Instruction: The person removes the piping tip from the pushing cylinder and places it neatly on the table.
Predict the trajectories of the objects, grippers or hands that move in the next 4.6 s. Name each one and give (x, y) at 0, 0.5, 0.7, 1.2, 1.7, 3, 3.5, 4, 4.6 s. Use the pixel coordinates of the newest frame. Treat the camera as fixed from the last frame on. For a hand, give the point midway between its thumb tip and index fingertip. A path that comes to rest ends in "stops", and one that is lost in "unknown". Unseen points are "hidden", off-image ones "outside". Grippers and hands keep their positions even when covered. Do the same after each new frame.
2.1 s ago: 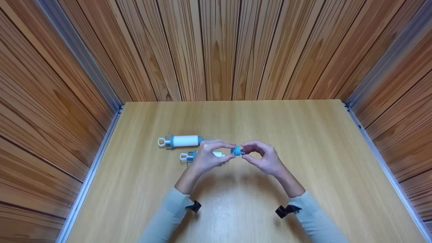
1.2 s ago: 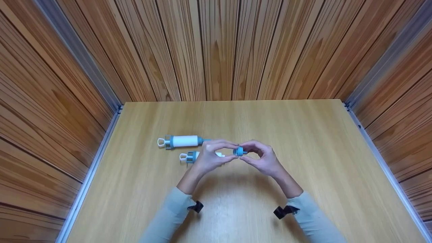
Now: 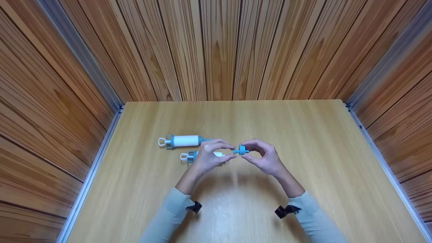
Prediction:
blue piping tip: (238, 152) (238, 151) (238, 151) (239, 148) (245, 144) (256, 146) (261, 151) (262, 157) (260, 163)
blue screw ring: (242, 150) (247, 149) (249, 149) (256, 149) (266, 146) (283, 146) (285, 151) (286, 157) (288, 161)
left hand: (239, 152) (238, 152) (237, 152) (237, 150) (243, 145) (255, 146) (260, 152) (261, 157) (260, 163)
right hand: (246, 152) (250, 151) (253, 151) (260, 151) (270, 148) (286, 149) (288, 153) (289, 159) (291, 163)

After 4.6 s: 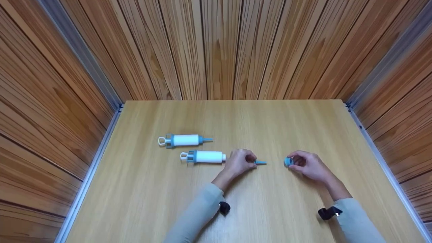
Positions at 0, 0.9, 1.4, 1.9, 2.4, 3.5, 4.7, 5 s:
left hand: (260, 163) (259, 163) (259, 163) (260, 160) (254, 150) (221, 135) (192, 138) (190, 140)
right hand: (291, 163) (292, 163) (291, 163) (292, 158) (286, 154) (257, 150) (254, 146) (252, 148)

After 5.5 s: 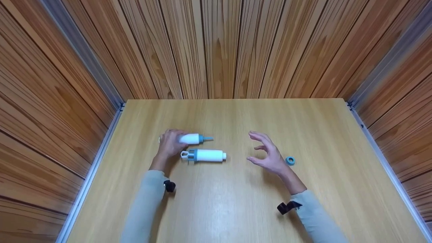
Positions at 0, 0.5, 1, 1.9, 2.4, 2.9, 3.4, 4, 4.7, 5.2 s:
white piping cylinder with plunger: (185, 139) (184, 137) (183, 136) (192, 135) (198, 134) (206, 135) (216, 139) (221, 143) stops
blue cap with piping tip: (205, 138) (203, 136) (204, 135) (214, 133) (222, 133) (230, 136) (240, 140) (245, 144) stops
left hand: (191, 139) (190, 137) (190, 137) (199, 135) (206, 135) (214, 136) (224, 140) (229, 144) stops
right hand: (252, 147) (253, 143) (252, 141) (250, 141) (249, 139) (245, 140) (243, 143) (244, 146) stops

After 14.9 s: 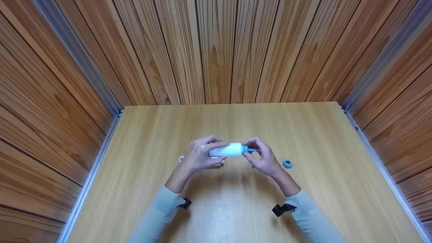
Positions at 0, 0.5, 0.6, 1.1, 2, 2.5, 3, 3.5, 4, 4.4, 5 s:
white piping cylinder with plunger: (223, 151) (222, 150) (222, 150) (222, 150) (217, 150) (210, 154) (208, 160) (206, 169) (204, 177) stops
left hand: (231, 151) (231, 151) (232, 151) (231, 151) (225, 151) (218, 154) (215, 161) (214, 168) (212, 177) stops

